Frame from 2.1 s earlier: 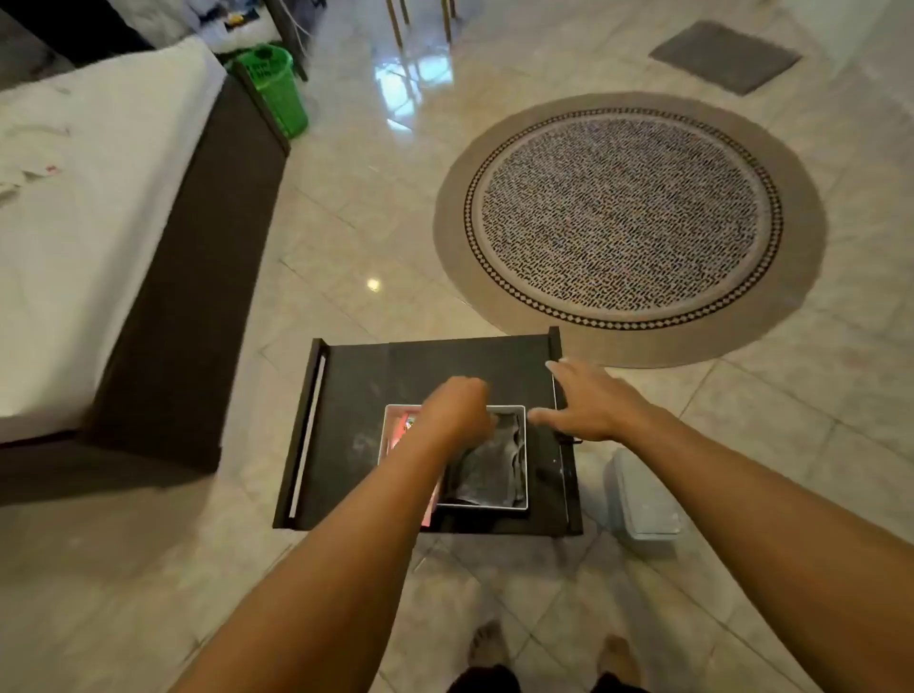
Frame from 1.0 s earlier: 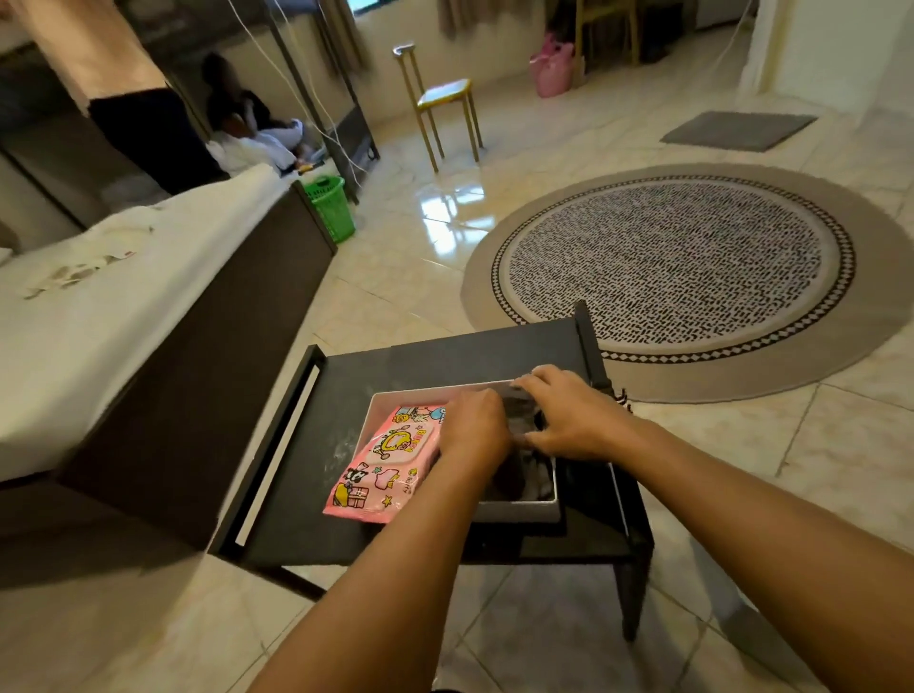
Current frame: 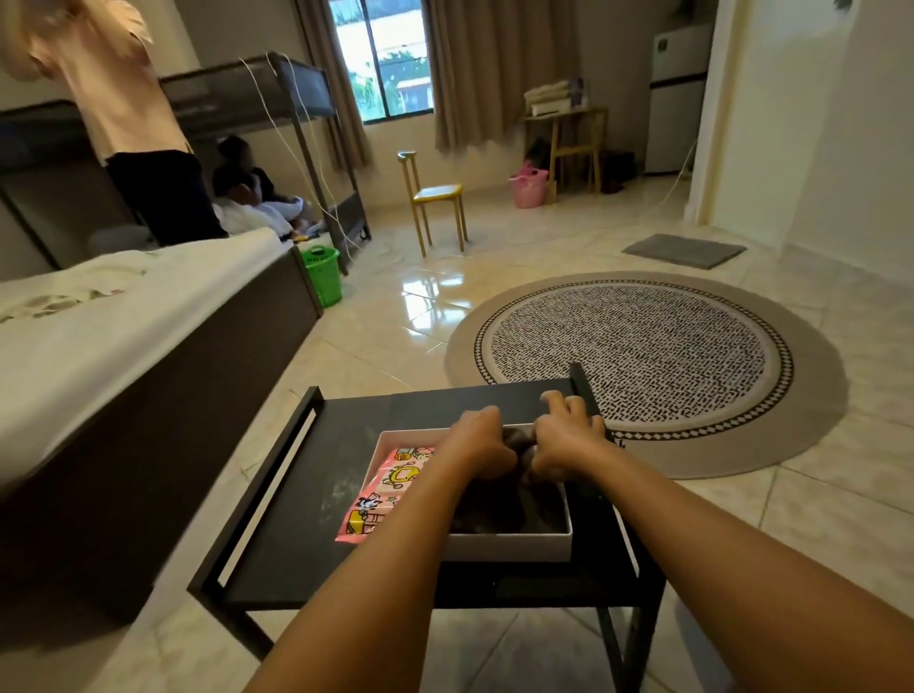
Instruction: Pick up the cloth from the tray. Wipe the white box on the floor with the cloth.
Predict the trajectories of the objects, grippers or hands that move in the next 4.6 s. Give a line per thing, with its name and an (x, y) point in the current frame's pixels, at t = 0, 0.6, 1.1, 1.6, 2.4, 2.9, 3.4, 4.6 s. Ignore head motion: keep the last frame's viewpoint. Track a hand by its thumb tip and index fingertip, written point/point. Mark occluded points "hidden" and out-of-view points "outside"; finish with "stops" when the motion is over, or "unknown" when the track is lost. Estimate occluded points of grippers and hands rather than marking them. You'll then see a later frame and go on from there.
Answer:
dark gray cloth: (511, 486) (659, 373) (882, 502) (800, 589) (746, 590) (736, 589) (728, 583) (733, 606)
white lidded plastic box: (751, 633) (751, 633) (751, 633) (751, 633) (760, 655) (752, 650) (747, 639) (714, 605)
left hand: (508, 451)/(502, 434) (624, 326)/(619, 331) (803, 470)/(790, 430) (739, 545)/(748, 522) (782, 611)/(757, 558) (794, 619)/(758, 562) (755, 595)/(742, 554) (775, 629)/(754, 577)
right hand: (522, 474)/(534, 441) (677, 342)/(664, 332) (897, 475)/(885, 433) (829, 584)/(815, 542) (792, 606)/(773, 575) (789, 613)/(774, 576) (782, 599)/(771, 568) (769, 598)/(753, 569)

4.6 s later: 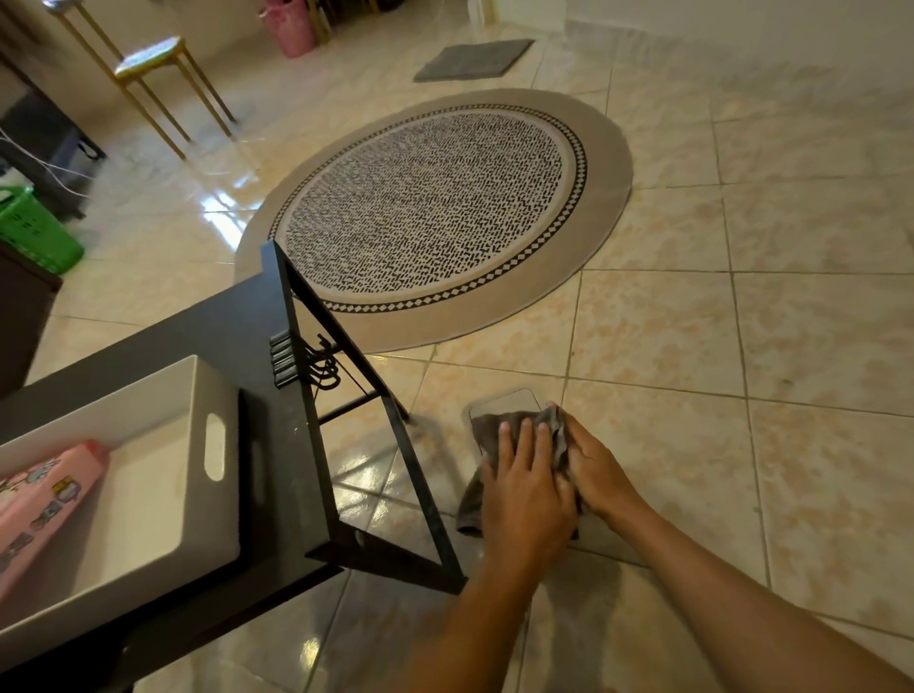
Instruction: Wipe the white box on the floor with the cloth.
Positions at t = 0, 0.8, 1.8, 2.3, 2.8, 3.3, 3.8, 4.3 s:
dark gray cloth: (517, 460) (503, 464) (530, 495) (527, 478) (527, 462) (529, 476) (530, 493) (525, 458)
white lidded plastic box: (521, 450) (525, 459) (533, 445) (543, 442) (550, 443) (546, 447) stops
left hand: (557, 465)/(536, 416) (538, 473)/(526, 422) (571, 521)/(567, 463) (563, 489)/(557, 441) (570, 467)/(556, 421) (565, 504)/(556, 452) (557, 547)/(583, 492) (566, 492)/(572, 449)
right hand: (558, 426)/(544, 402) (548, 429)/(509, 388) (550, 411)/(535, 377) (559, 405)/(541, 369) (575, 419)/(566, 384) (572, 424)/(556, 393) stops

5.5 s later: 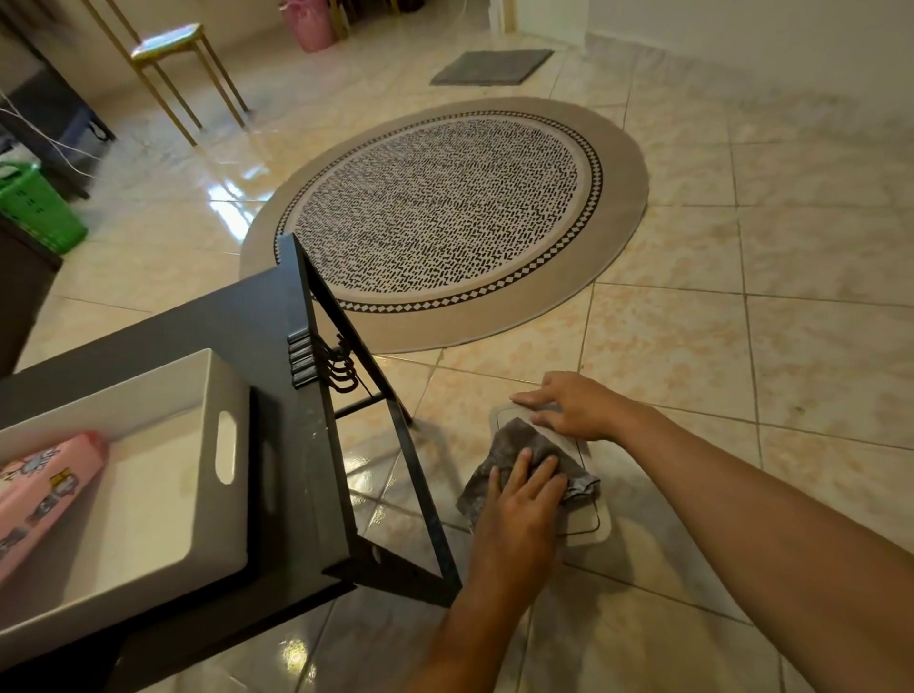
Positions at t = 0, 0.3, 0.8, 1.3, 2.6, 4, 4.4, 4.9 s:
dark gray cloth: (524, 469) (515, 465) (531, 472) (525, 459) (516, 466) (557, 441) (544, 436) (547, 437)
white lidded plastic box: (554, 479) (569, 479) (593, 476) (580, 483) (571, 486) (550, 463) (555, 458) (555, 452)
left hand: (557, 516)/(567, 470) (549, 512)/(552, 462) (581, 504)/(573, 474) (564, 491)/(560, 451) (555, 493)/(545, 451) (613, 485)/(605, 424) (623, 471)/(598, 417) (596, 445)/(556, 392)
right hand: (529, 411)/(509, 393) (570, 407)/(548, 384) (611, 462)/(605, 392) (637, 529)/(587, 406) (599, 539)/(583, 423) (589, 501)/(586, 398) (589, 489)/(586, 393) (584, 489)/(586, 393)

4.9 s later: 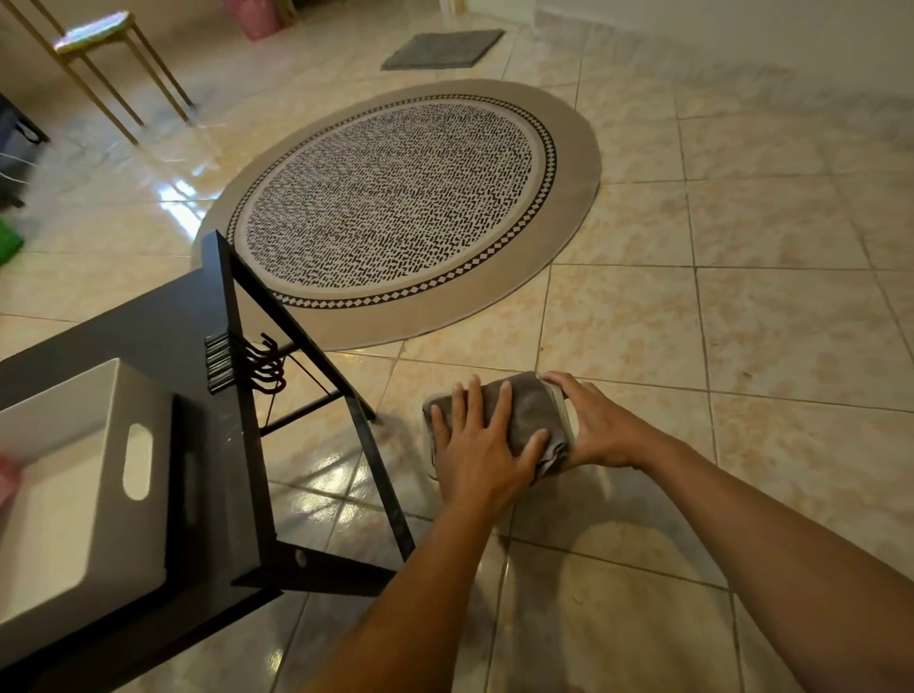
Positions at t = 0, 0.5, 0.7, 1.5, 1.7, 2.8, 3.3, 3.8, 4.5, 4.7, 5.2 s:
dark gray cloth: (497, 421) (508, 433) (465, 423) (453, 427) (502, 423) (475, 426) (485, 418) (456, 423) (465, 418) (463, 417) (497, 424)
white lidded plastic box: (507, 436) (497, 438) (515, 429) (508, 427) (492, 433) (503, 423) (489, 426) (503, 425) (502, 428) (500, 429) (483, 432)
left hand: (543, 426)/(505, 376) (561, 455)/(541, 387) (506, 426)/(493, 370) (489, 425)/(470, 375) (550, 444)/(535, 376) (513, 438)/(523, 385) (513, 442)/(544, 396) (491, 435)/(496, 373) (495, 436)/(506, 374) (487, 437)/(506, 374) (546, 458)/(560, 397)

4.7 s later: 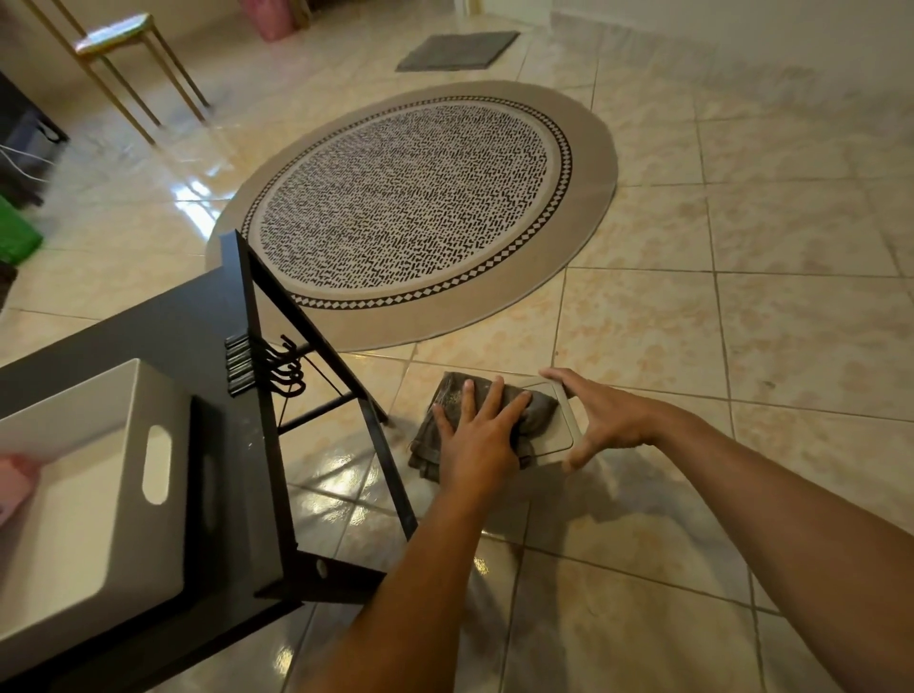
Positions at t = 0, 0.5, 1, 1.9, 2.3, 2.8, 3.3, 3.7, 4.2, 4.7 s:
dark gray cloth: (480, 423) (515, 430) (502, 413) (459, 420) (472, 418) (477, 426) (473, 415) (480, 410) stops
white lidded plastic box: (517, 436) (499, 438) (500, 437) (506, 426) (510, 426) (512, 425) (511, 422) (509, 428) (507, 446) (500, 443)
left hand: (504, 444)/(524, 380) (565, 466)/(580, 404) (545, 441)/(551, 378) (498, 429)/(487, 366) (509, 424)/(502, 362) (522, 434)/(520, 374) (501, 426)/(506, 366) (515, 407)/(504, 356) (491, 402)/(439, 357) (492, 401)/(456, 363)
right hand: (559, 473)/(538, 373) (564, 472)/(541, 379) (560, 467)/(541, 375) (550, 468)/(543, 374) (545, 468)/(544, 376) (536, 471)/(558, 377) (523, 469)/(560, 370) (501, 477)/(553, 417) (539, 452)/(524, 400) (547, 468)/(502, 385)

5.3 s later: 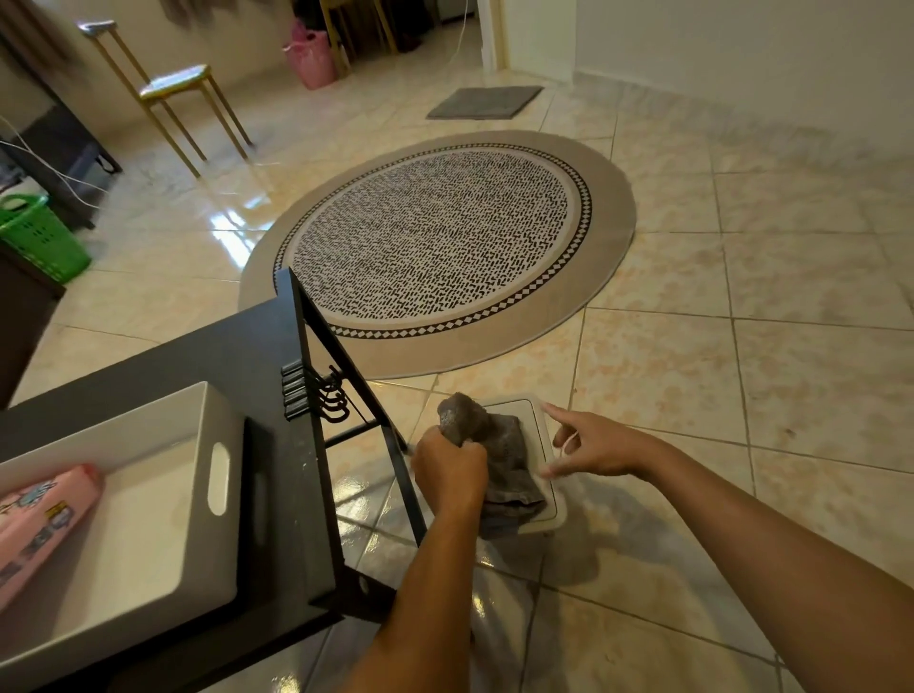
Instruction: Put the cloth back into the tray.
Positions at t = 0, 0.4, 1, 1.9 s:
dark gray cloth: (493, 460) (491, 345) (223, 308) (94, 515)
left hand: (464, 441)/(457, 434) (470, 324)/(471, 319) (89, 273)/(101, 273) (24, 501)/outside
right hand: (534, 473)/(538, 398) (507, 323)/(495, 335) (308, 246)/(298, 233) (144, 471)/(98, 387)

